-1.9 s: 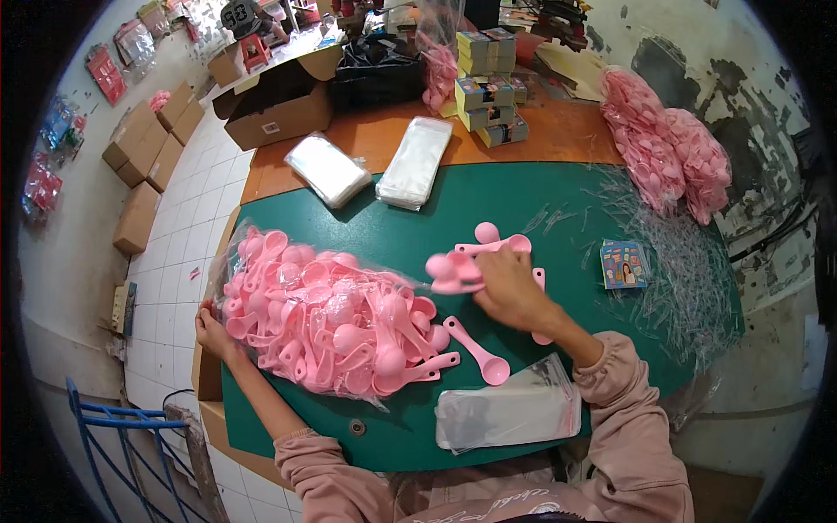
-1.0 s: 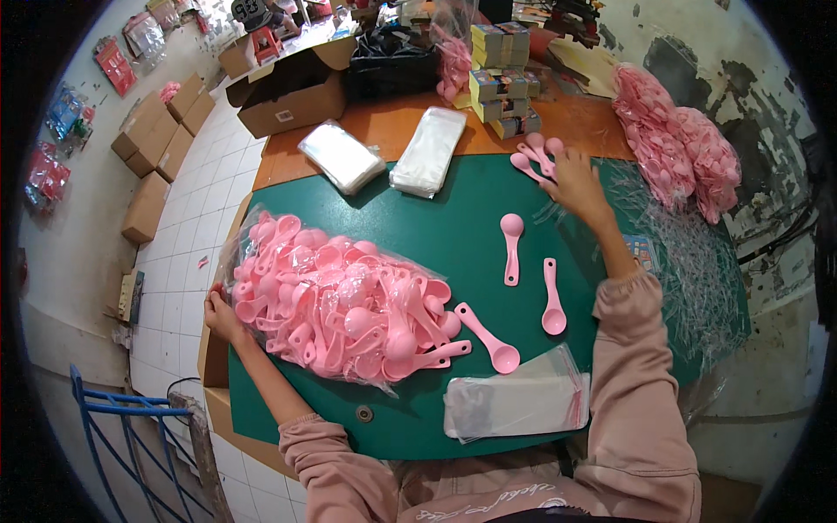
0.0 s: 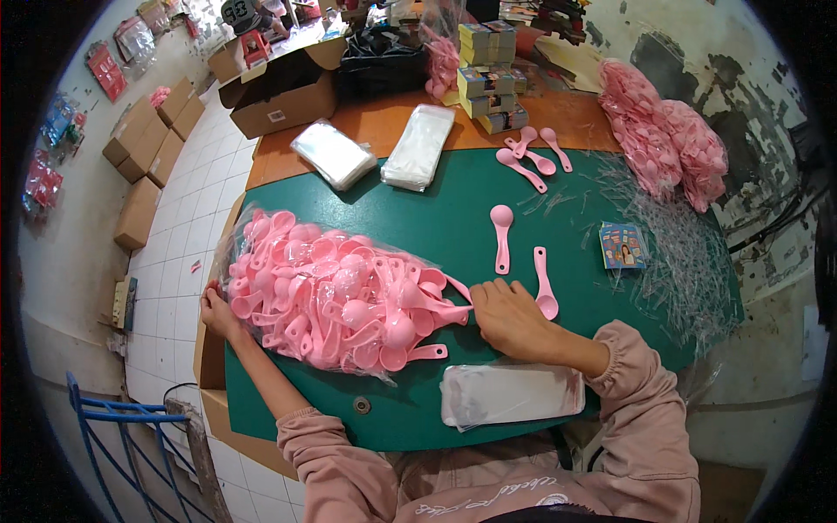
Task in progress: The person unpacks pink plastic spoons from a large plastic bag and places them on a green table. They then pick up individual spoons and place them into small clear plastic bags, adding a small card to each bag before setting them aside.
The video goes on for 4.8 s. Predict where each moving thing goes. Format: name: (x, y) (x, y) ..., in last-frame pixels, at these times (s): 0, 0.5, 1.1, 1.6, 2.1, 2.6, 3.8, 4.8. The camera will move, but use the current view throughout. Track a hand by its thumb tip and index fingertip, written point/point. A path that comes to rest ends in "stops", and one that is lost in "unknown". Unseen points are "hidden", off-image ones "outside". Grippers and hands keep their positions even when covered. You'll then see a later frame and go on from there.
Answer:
bunch of pink spoons: (468, 298) (492, 229) (547, 139) (536, 148) (536, 148) (536, 148) hidden hidden
bunch of pink spoons: hidden hidden hidden hidden (433, 313) (477, 318) (530, 146) (530, 146)
bunch of pink spoons: hidden hidden hidden hidden hidden hidden (421, 293) (493, 254)
left hand: (206, 289)/(211, 281) (207, 289)/(213, 280) (209, 274)/(203, 266) (224, 268)/(215, 263) (225, 267)/(217, 262) (225, 267)/(217, 263) (223, 265)/(225, 269) (223, 266)/(224, 269)
right hand: (481, 322)/(483, 303) (510, 252)/(517, 231) (557, 161)/(563, 140) (425, 305)/(396, 299) (453, 308)/(438, 296) (493, 347)/(493, 329) (427, 314)/(435, 272) (521, 246)/(498, 255)

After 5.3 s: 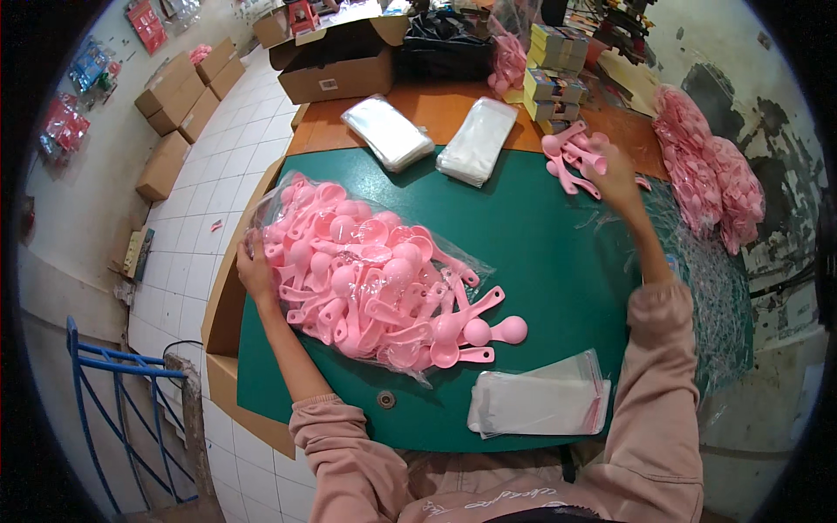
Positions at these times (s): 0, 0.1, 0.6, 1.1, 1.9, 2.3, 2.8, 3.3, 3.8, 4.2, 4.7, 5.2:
bunch of pink spoons: (477, 323) (477, 323) (494, 314) (502, 307) (557, 313) (574, 154) (585, 163) hidden hidden hidden hidden hidden
bunch of pink spoons: hidden hidden hidden hidden hidden hidden hidden (513, 314) (526, 319) (523, 294) (550, 285) (562, 290)
right hand: (581, 171)/(578, 163) (505, 296)/(495, 271) (497, 325)/(481, 281) (489, 343)/(493, 273) (559, 324)/(517, 306) (576, 160)/(563, 138) (428, 343)/(395, 309) (525, 339)/(507, 293) (537, 340)/(501, 286) (537, 319)/(516, 274) (548, 280)/(537, 259) (557, 285)/(540, 260)

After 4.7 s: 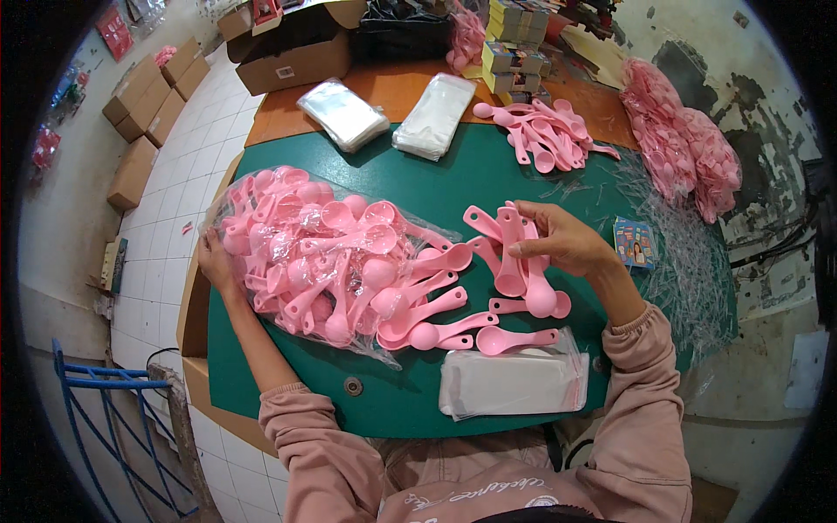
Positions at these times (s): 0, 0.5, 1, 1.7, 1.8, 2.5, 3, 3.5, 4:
bunch of pink spoons: (513, 255) (525, 258) (553, 130) (555, 129) hidden hidden hidden hidden hidden
bunch of pink spoons: hidden hidden (509, 301) (508, 289) (514, 284) (505, 316) (537, 197) (536, 125) hidden
right hand: (511, 250)/(500, 230) (521, 254)/(501, 230) (549, 140)/(540, 110) (516, 299)/(499, 280) (520, 291)/(506, 275) (507, 327)/(491, 297) (538, 209)/(530, 197) (439, 304)/(421, 286) (454, 306)/(444, 293)

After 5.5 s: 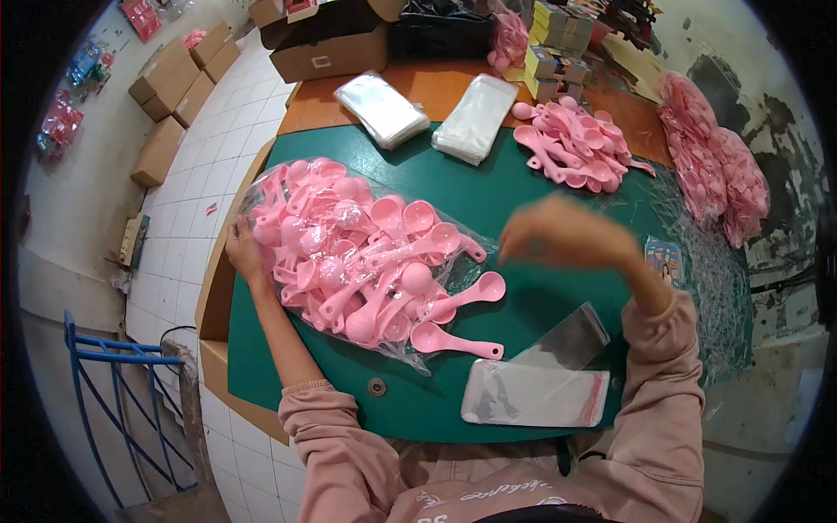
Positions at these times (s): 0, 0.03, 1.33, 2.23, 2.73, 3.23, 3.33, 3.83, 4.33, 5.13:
small clear plastic bag: (560, 344) (560, 344) (563, 365) (542, 394) stops
bunch of pink spoons: hidden hidden (556, 301) (535, 288) (548, 251) (486, 263) (527, 214) (581, 130) hidden hidden
bunch of pink spoons: hidden hidden hidden hidden hidden hidden (488, 274) (488, 274) (481, 269) (515, 263)
right hand: (537, 213)/(528, 201) (511, 260)/(493, 252) (540, 408)/(531, 376) (554, 318)/(545, 266) (534, 272)/(531, 258) (493, 283)/(512, 255) (530, 222)/(540, 200) (518, 262)/(502, 234) (503, 289)/(502, 278) (514, 292)/(516, 276)

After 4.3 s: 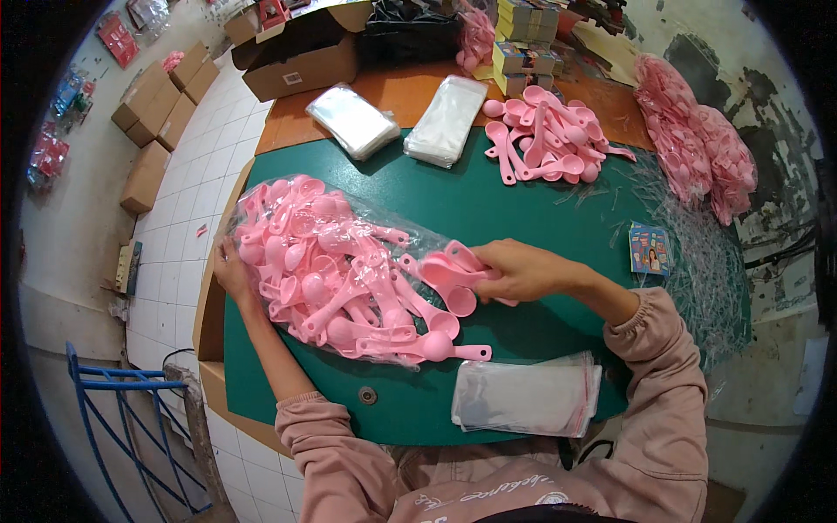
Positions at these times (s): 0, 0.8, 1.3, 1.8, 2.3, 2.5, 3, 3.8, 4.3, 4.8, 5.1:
bunch of pink spoons: (458, 272) (489, 264) (538, 121) hidden hidden hidden hidden hidden hidden hidden hidden
bunch of pink spoons: hidden hidden hidden (436, 282) (492, 276) (484, 278) (487, 286) (552, 111) (551, 119) hidden hidden
bunch of pink spoons: hidden hidden hidden hidden hidden hidden hidden (482, 329) (469, 322) (509, 312) (497, 287)
right hand: (482, 290)/(481, 279) (491, 292)/(494, 275) (512, 215)/(498, 198) (468, 336)/(439, 329) (518, 301)/(499, 259) (494, 299)/(483, 258) (499, 293)/(480, 273) (561, 114)/(560, 90) (419, 337)/(403, 312) (523, 345)/(511, 299) (519, 318)/(515, 276)

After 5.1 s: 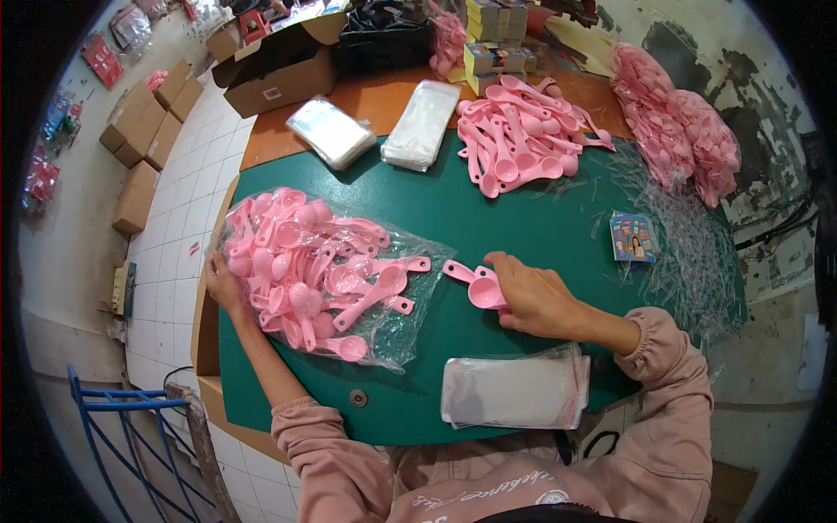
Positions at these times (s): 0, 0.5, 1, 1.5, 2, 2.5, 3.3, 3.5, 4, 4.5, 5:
bunch of pink spoons: (481, 285) (489, 244) (516, 200) (559, 181) (559, 181) (559, 181) (559, 181) (559, 181) (559, 181) hidden hidden
bunch of pink spoons: hidden hidden hidden hidden (438, 301) (475, 288) (503, 256) (511, 254) (507, 296) (537, 124) (548, 123)
right hand: (504, 314)/(497, 273) (510, 259)/(507, 239) (530, 210)/(527, 190) (367, 306)/(337, 281) (444, 314)/(415, 292) (488, 319)/(475, 288) (498, 281)/(494, 279) (503, 293)/(498, 279) (520, 321)/(497, 284) (522, 160)/(526, 128) (455, 318)/(444, 296)

